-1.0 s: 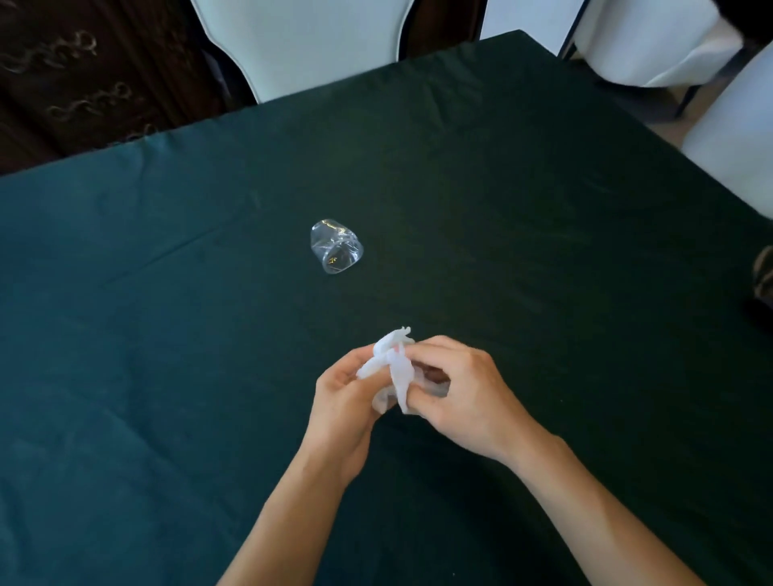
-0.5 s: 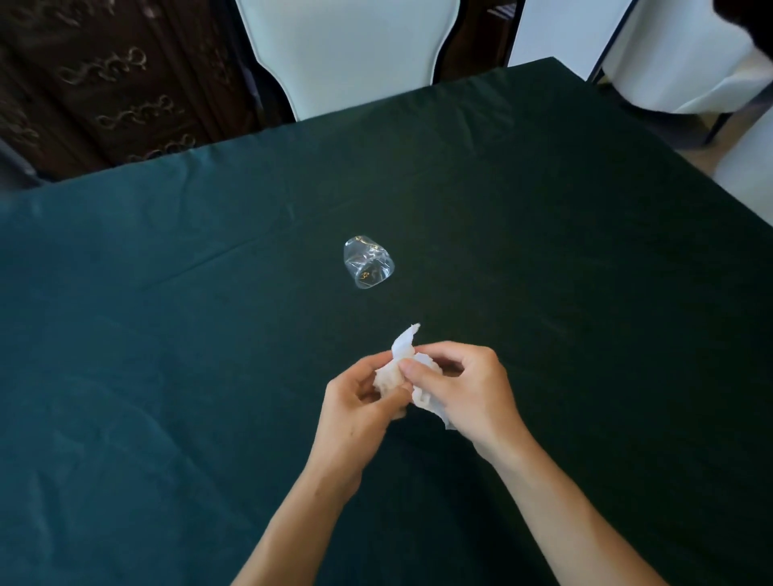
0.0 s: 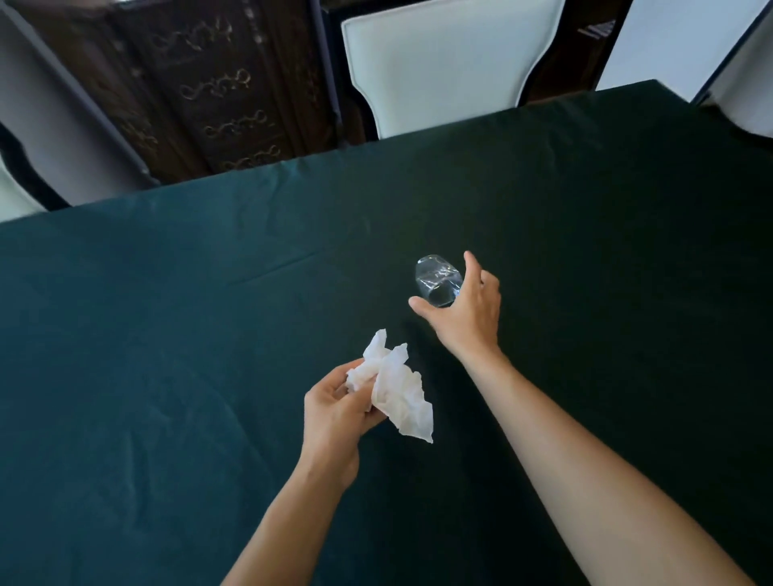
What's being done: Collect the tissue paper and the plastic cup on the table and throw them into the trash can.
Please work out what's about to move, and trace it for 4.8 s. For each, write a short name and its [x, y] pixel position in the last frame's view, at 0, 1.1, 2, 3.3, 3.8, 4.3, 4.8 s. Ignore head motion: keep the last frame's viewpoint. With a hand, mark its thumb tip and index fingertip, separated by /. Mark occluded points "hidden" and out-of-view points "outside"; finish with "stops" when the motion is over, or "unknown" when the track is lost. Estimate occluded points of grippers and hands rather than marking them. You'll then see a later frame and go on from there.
crumpled white tissue paper: [393, 385] [154, 458] hidden hidden hidden hidden outside
clear plastic cup: [437, 280] [172, 415] hidden hidden hidden hidden outside
left hand: [386, 383]/[386, 365] [132, 452]/[176, 434] unknown
right hand: [412, 300]/[466, 258] [111, 512]/[174, 401] unknown

